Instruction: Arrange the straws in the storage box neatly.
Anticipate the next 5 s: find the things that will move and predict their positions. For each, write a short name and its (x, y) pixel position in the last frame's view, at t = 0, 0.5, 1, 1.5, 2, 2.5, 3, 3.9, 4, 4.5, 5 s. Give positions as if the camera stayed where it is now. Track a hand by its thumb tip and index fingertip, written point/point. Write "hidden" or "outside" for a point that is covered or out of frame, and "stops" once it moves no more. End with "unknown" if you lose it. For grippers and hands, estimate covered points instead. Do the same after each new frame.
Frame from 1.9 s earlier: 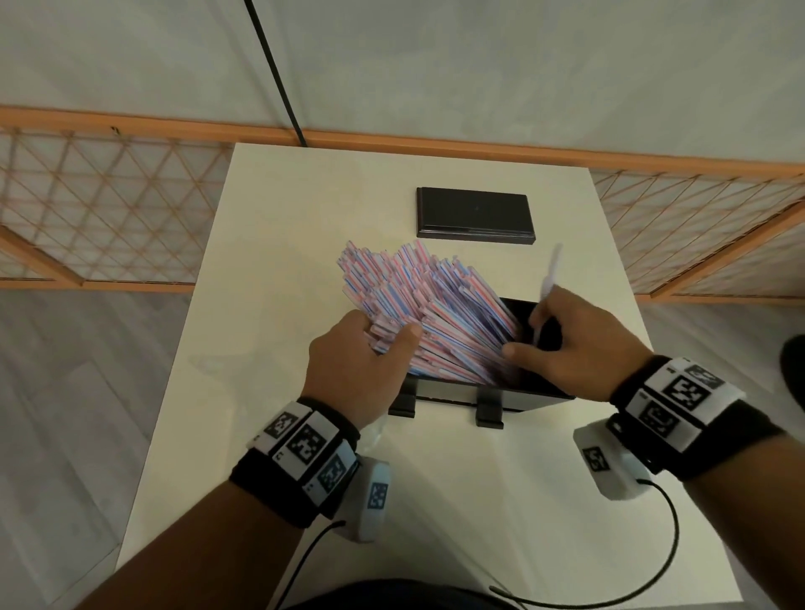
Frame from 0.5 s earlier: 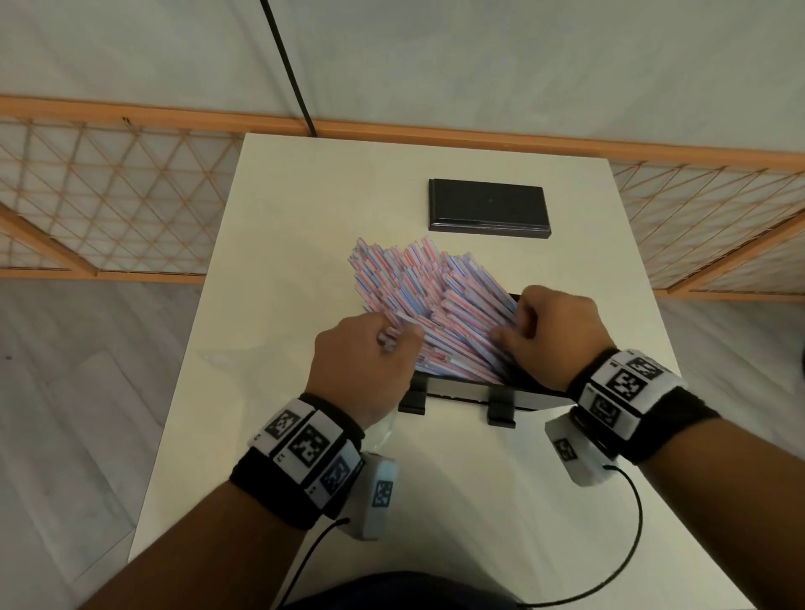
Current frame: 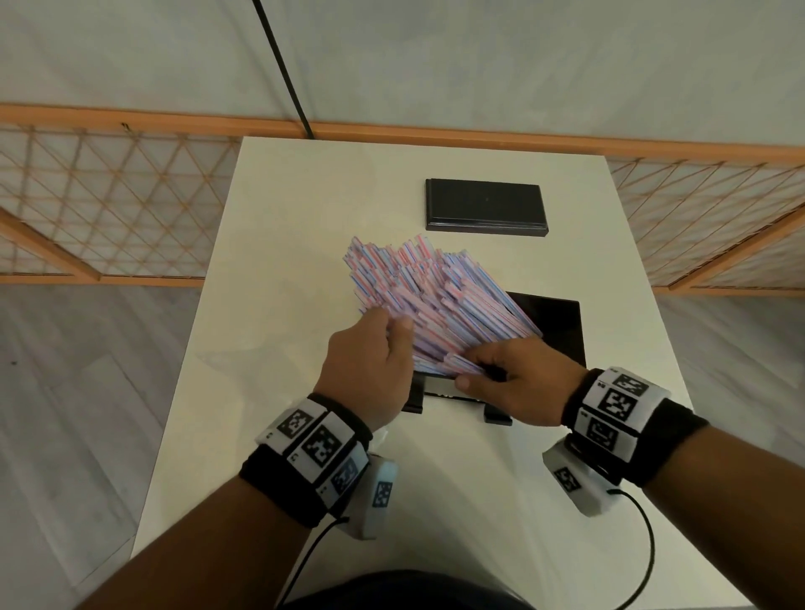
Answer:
bundle of pink and blue striped straws: (436, 306) (437, 304) (437, 301) (443, 295) (445, 291) (444, 288) (447, 292) (452, 306) (451, 306) (448, 306) (434, 307)
left hand: (405, 312)/(390, 347) (391, 302)/(364, 327) (363, 287)/(373, 309) (385, 292)/(338, 280) (440, 322)/(347, 285) (402, 291)/(385, 279) (377, 289)/(394, 307) (386, 290)/(386, 324) (386, 291)/(385, 325) (380, 294)/(377, 329) (384, 292)/(376, 332)
right hand: (455, 378)/(475, 388) (430, 378)/(472, 397) (420, 390)/(429, 346) (398, 383)/(438, 380) (394, 380)/(410, 361) (399, 381)/(429, 381) (384, 383)/(412, 364) (499, 407)/(505, 389) (495, 406)/(492, 383) (503, 348)/(520, 345) (483, 318)/(499, 298)

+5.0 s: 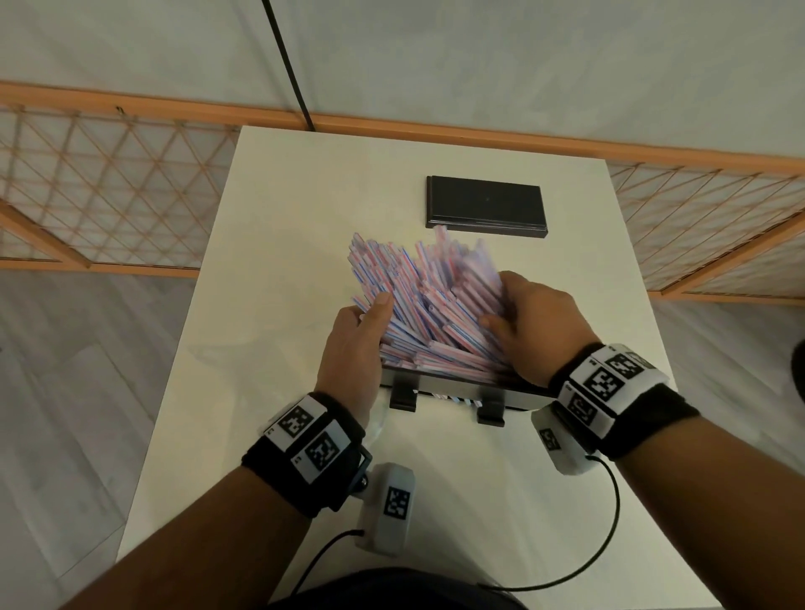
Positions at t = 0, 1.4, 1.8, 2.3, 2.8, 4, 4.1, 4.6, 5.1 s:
left hand: (385, 289)/(375, 330) (390, 292)/(368, 326) (398, 302)/(376, 348) (390, 304)/(372, 363) (391, 303)/(365, 333) (371, 294)/(351, 283) (378, 294)/(370, 288) (397, 296)/(390, 310) (426, 304)/(391, 294)
right hand: (482, 318)/(498, 299) (502, 334)/(513, 322) (454, 393)/(458, 374) (412, 380)/(436, 370) (406, 382)/(425, 379) (427, 380)/(445, 351) (444, 382)/(476, 379) (422, 388)/(446, 370) (405, 390)/(428, 365)

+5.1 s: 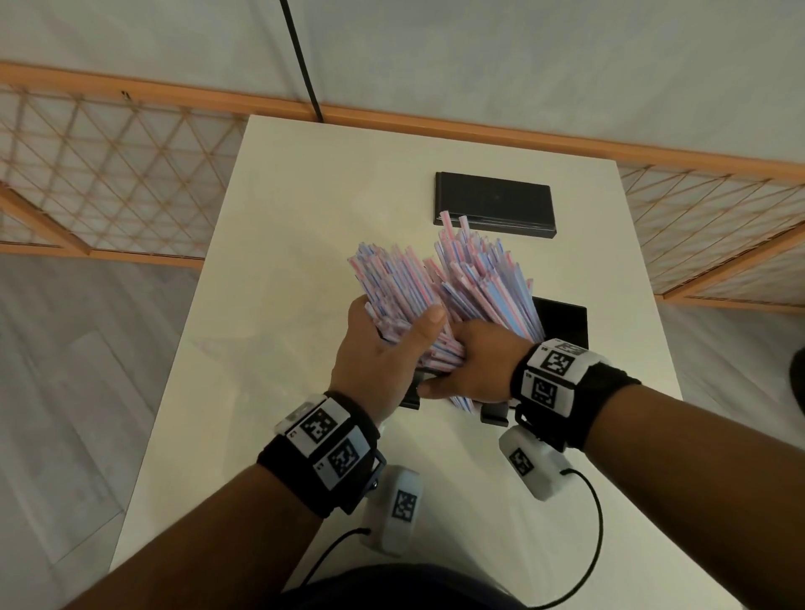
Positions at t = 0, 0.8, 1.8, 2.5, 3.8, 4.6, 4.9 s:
left hand: (440, 303)/(402, 292) (416, 307)/(395, 310) (429, 303)/(406, 318) (434, 303)/(408, 294) (422, 312)/(407, 322) (399, 297)/(400, 300) (406, 295)/(401, 292)
right hand: (413, 389)/(436, 365) (467, 384)/(484, 352) (441, 384)/(468, 382) (438, 397)/(449, 370) (455, 397)/(467, 372) (429, 403)/(444, 374) (430, 402)/(434, 353)

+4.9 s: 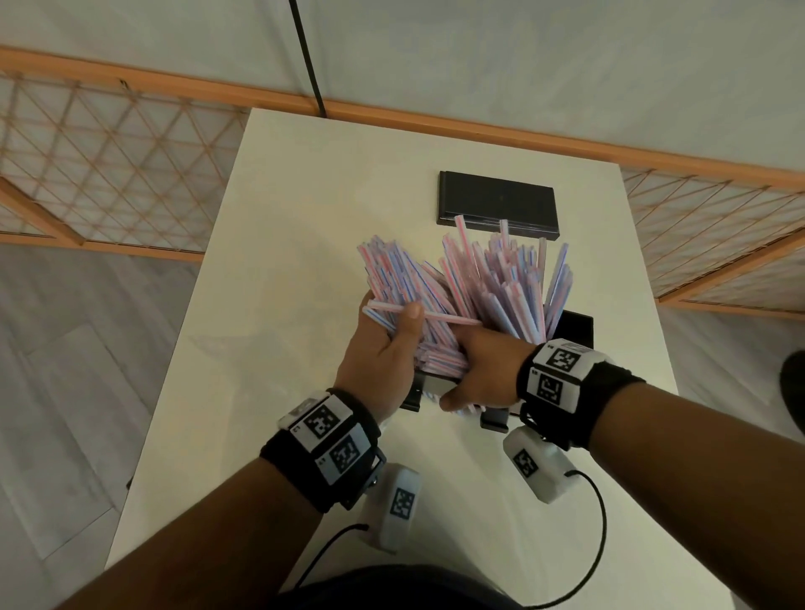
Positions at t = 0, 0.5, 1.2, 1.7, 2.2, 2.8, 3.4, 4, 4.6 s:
bundle of pink and blue striped straws: (460, 294) (459, 293) (459, 296) (444, 296) (460, 314) (461, 310) (455, 302) stops
left hand: (413, 297)/(406, 293) (426, 303)/(407, 283) (452, 326)/(419, 288) (447, 343)/(407, 318) (399, 291)/(393, 335) (397, 290)/(409, 327) (409, 289)/(411, 319) (439, 307)/(411, 298) (446, 323)/(402, 299)
right hand: (434, 405)/(437, 355) (411, 398)/(410, 334) (420, 390)/(428, 363) (427, 373)/(444, 350) (455, 399)/(474, 385) (441, 398)/(464, 380) (431, 401)/(446, 378) (428, 397)/(448, 372) (437, 400)/(460, 337)

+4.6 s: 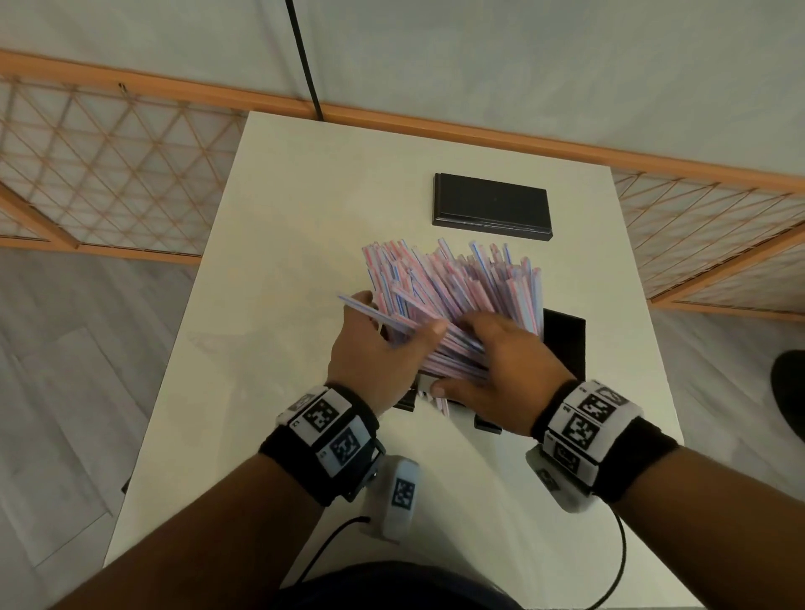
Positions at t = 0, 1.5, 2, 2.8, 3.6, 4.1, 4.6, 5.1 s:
bundle of pink and blue striped straws: (453, 299) (450, 295) (449, 295) (462, 310) (449, 295) (449, 293) (435, 290) (437, 310)
left hand: (442, 318)/(399, 296) (402, 284)/(396, 288) (450, 319)/(401, 279) (401, 288)/(402, 318) (419, 288)/(413, 285) (419, 289)/(414, 277) (412, 285)/(408, 278) (426, 316)/(405, 307)
right hand: (434, 394)/(456, 333) (417, 392)/(435, 368) (419, 394)/(420, 358) (436, 396)/(462, 384) (415, 398)/(423, 359) (415, 396)/(415, 362) (401, 397)/(408, 357) (468, 395)/(475, 366)

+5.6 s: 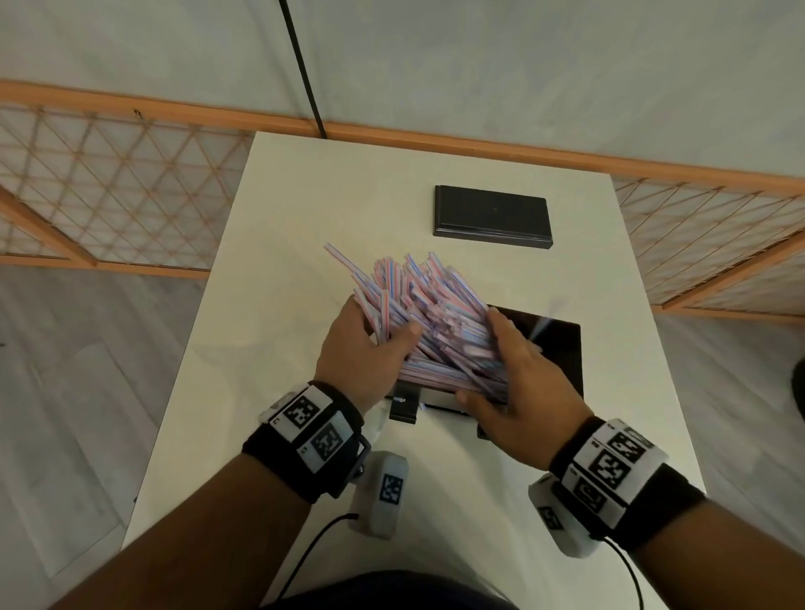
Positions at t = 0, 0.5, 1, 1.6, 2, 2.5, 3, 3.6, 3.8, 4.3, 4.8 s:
bundle of pink and blue striped straws: (435, 322) (448, 323) (459, 329) (461, 338) (454, 343) (518, 387) (518, 387) (460, 328) (464, 323) (456, 319) (449, 315)
small handful of striped straws: hidden hidden hidden (418, 266) (429, 253) (486, 292) (493, 339) hidden hidden hidden hidden
left hand: (422, 321)/(404, 297) (399, 296)/(395, 310) (396, 294)/(389, 319) (439, 250)/(432, 260) (439, 193)/(431, 206) (481, 249)/(476, 263) (519, 260)/(518, 221) (396, 282)/(372, 292) (414, 278)/(378, 295) (419, 288)/(377, 292) (405, 293)/(389, 326)
right hand: (456, 394)/(491, 309) (473, 366)/(505, 317) (470, 365)/(533, 305) (487, 339)/(496, 296) (493, 344)/(497, 304) (560, 344)/(546, 294) (468, 336)/(483, 361) (476, 384)/(502, 401) (461, 390)/(491, 395) (441, 406)/(461, 381) (429, 415)/(448, 380)

